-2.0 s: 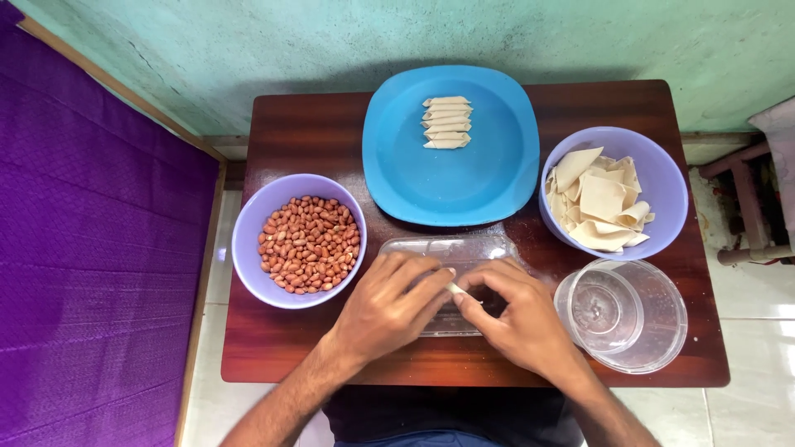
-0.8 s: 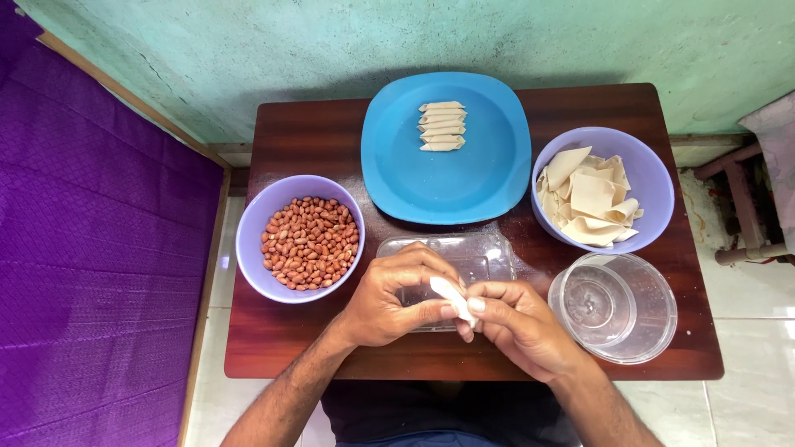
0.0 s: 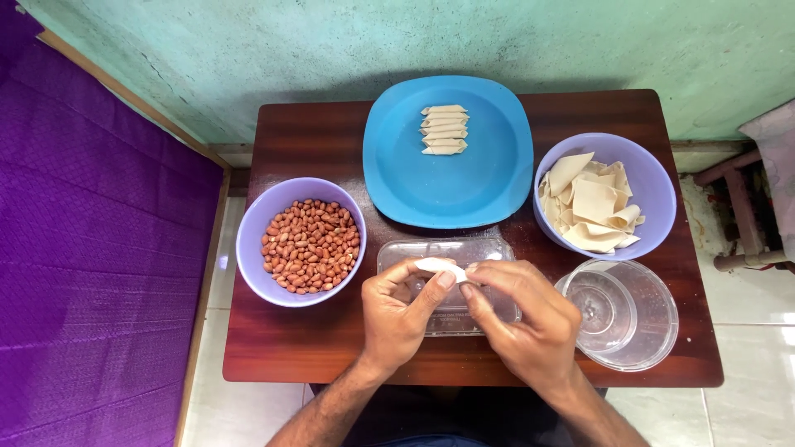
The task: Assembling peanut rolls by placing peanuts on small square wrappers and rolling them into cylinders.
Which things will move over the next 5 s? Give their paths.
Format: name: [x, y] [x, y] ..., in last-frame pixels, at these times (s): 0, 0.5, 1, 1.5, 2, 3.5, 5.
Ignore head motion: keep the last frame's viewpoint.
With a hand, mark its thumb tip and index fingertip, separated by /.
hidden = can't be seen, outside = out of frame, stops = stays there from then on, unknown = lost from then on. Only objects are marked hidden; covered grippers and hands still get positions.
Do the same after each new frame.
rolled peanut wrapper: [441, 268] [442, 264] [442, 266] [449, 242] [468, 235] [464, 246] [466, 256]
left hand: [449, 284]/[451, 268] [452, 283]/[450, 265] [448, 288]/[448, 263] [455, 270]/[453, 251] [472, 259]/[468, 239] [461, 260]/[462, 244] [461, 270]/[463, 254]
right hand: [466, 294]/[473, 275] [466, 289]/[467, 273] [458, 291]/[463, 268] [471, 271]/[470, 250] [494, 270]/[485, 242] [605, 305]/[580, 313] [499, 275]/[481, 254]

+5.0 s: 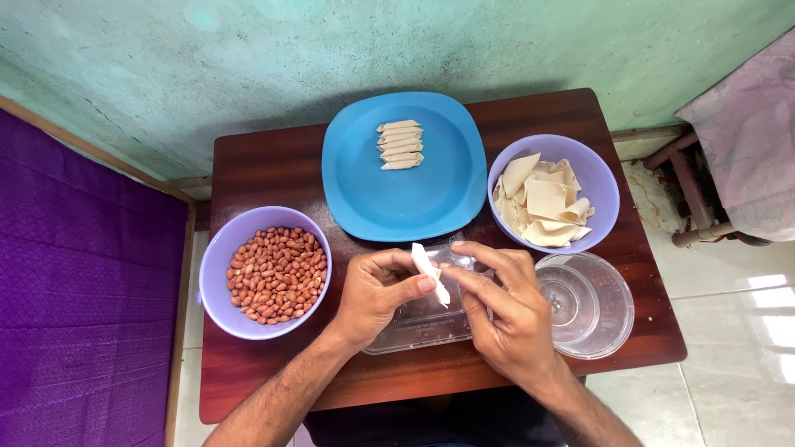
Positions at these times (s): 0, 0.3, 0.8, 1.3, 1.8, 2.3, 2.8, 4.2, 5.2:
rolled peanut wrapper: [430, 273] [429, 273] [420, 263] [416, 262] [420, 272] [414, 264] [414, 264] [417, 285] [434, 283]
left hand: [428, 288]/[428, 271] [429, 288]/[428, 270] [427, 286]/[424, 269] [423, 285]/[418, 270] [420, 287]/[420, 265] [422, 288]/[420, 271] [422, 288]/[420, 268] [421, 300]/[417, 281] [440, 304]/[434, 250]
right hand: [463, 289]/[443, 270] [457, 291]/[441, 274] [449, 289]/[437, 266] [451, 290]/[432, 267] [463, 285]/[445, 260] [461, 291]/[431, 274] [461, 296]/[431, 273] [562, 281]/[569, 267] [603, 303]/[615, 287]

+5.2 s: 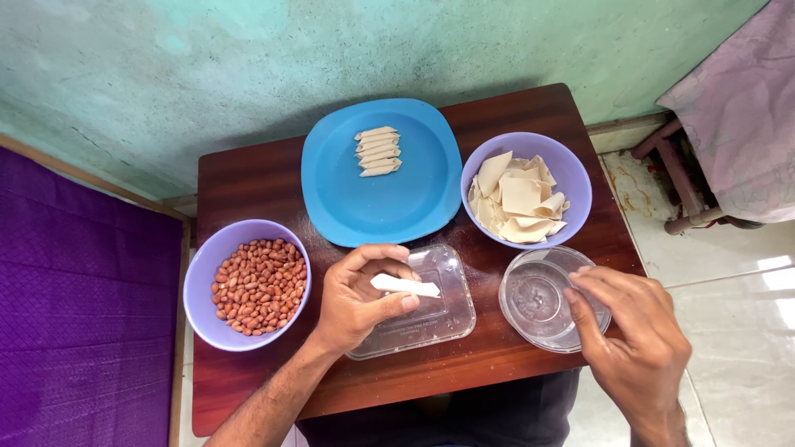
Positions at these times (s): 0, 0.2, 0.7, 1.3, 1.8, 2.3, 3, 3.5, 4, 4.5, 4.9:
rolled peanut wrapper: [405, 286] [409, 287] [413, 294] [415, 294] [409, 298] [401, 295] [413, 291] [408, 292] [393, 280] [380, 280] [363, 276]
left hand: [412, 306]/[403, 254] [417, 308]/[404, 256] [418, 311]/[412, 290] [421, 312]/[385, 223] [425, 317]/[392, 230] [418, 312]/[391, 236] [410, 314]/[399, 279] [414, 319]/[403, 271] [393, 300]/[383, 275] [382, 299]/[369, 277] [366, 293]/[350, 276]
right hand: [569, 295]/[578, 280] [564, 297]/[571, 287] [553, 297]/[555, 289] [459, 318]/[467, 283] [431, 312]/[423, 292] [424, 312]/[417, 292] [426, 303]/[426, 283] [422, 305]/[419, 283] [429, 307]/[435, 269] [417, 291]/[417, 277] [401, 283]/[400, 270]

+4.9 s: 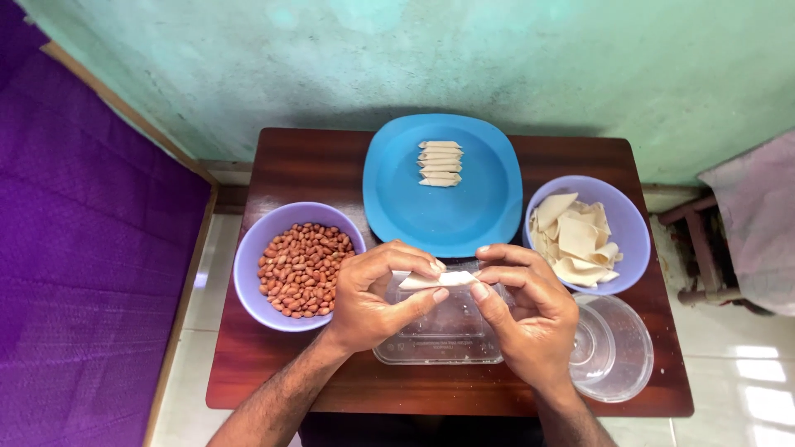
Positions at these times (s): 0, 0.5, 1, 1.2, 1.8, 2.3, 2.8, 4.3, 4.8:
rolled peanut wrapper: [439, 281] [421, 272] [420, 269] [419, 266] [423, 268] [428, 267] [429, 271] [447, 269] [442, 268]
left hand: [438, 298]/[431, 278] [425, 291]/[415, 267] [423, 283]/[414, 266] [422, 280]/[412, 243] [425, 282]/[411, 228] [435, 286]/[423, 241] [441, 290]/[433, 237] [437, 282]/[435, 255] [439, 284]/[439, 255]
right hand: [475, 296]/[477, 283] [455, 289]/[457, 276] [453, 282]/[457, 273] [450, 286]/[454, 275] [449, 289]/[457, 273] [451, 292]/[466, 262] [442, 294]/[447, 269] [453, 286]/[452, 267] [461, 281]/[454, 272]

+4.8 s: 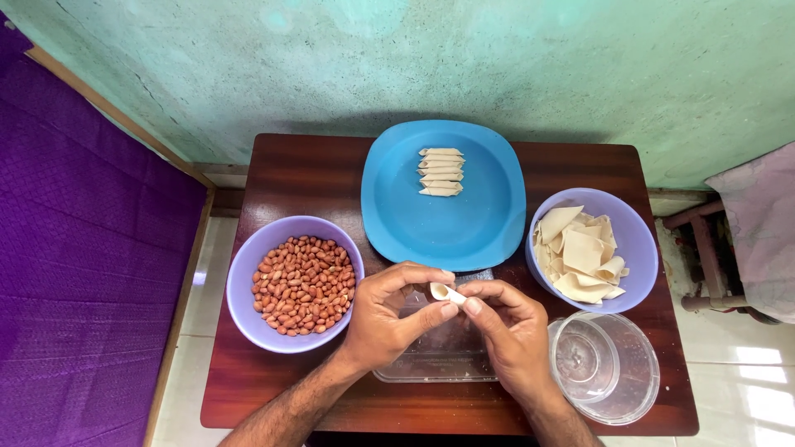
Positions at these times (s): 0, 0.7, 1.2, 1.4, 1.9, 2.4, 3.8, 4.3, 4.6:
rolled peanut wrapper: [450, 294] [449, 298] [451, 294] [453, 294] [455, 291] [452, 287] [434, 196] stops
left hand: [447, 313]/[447, 283] [452, 316]/[449, 292] [446, 309]/[441, 282] [447, 309]/[441, 283] [440, 296]/[445, 278] [441, 292]/[445, 274] [457, 298]/[449, 297] stops
right hand: [470, 307]/[462, 296] [470, 303]/[465, 292] [456, 314]/[461, 284] [457, 312]/[461, 289] [453, 308]/[463, 289] [463, 306]/[467, 290] [447, 200]/[448, 194] [448, 199]/[446, 194] [450, 199]/[445, 186]

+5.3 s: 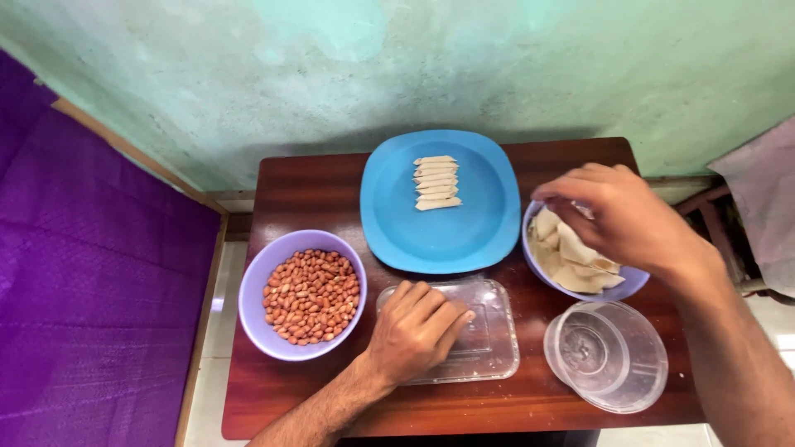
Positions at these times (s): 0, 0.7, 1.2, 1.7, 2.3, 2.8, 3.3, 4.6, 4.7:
square dough wrapper: [576, 245] [581, 243] [607, 206] [573, 203] [571, 216] [562, 229] [580, 222] [582, 241] [582, 241]
left hand: [468, 311]/[458, 312] [533, 305]/[526, 304] [614, 218]/[611, 169] [567, 210]/[562, 211] [569, 213]/[559, 216] [581, 250]/[584, 198] [587, 227]/[587, 217] [586, 222]/[592, 202] [586, 221]/[593, 204]
right hand: [561, 214]/[537, 197] [596, 240]/[596, 216] [634, 201]/[629, 188] [622, 213]/[614, 189] [603, 230]/[603, 231] [629, 199]/[619, 192] [638, 198]/[625, 192] [619, 265]/[610, 254] [617, 264]/[613, 252]

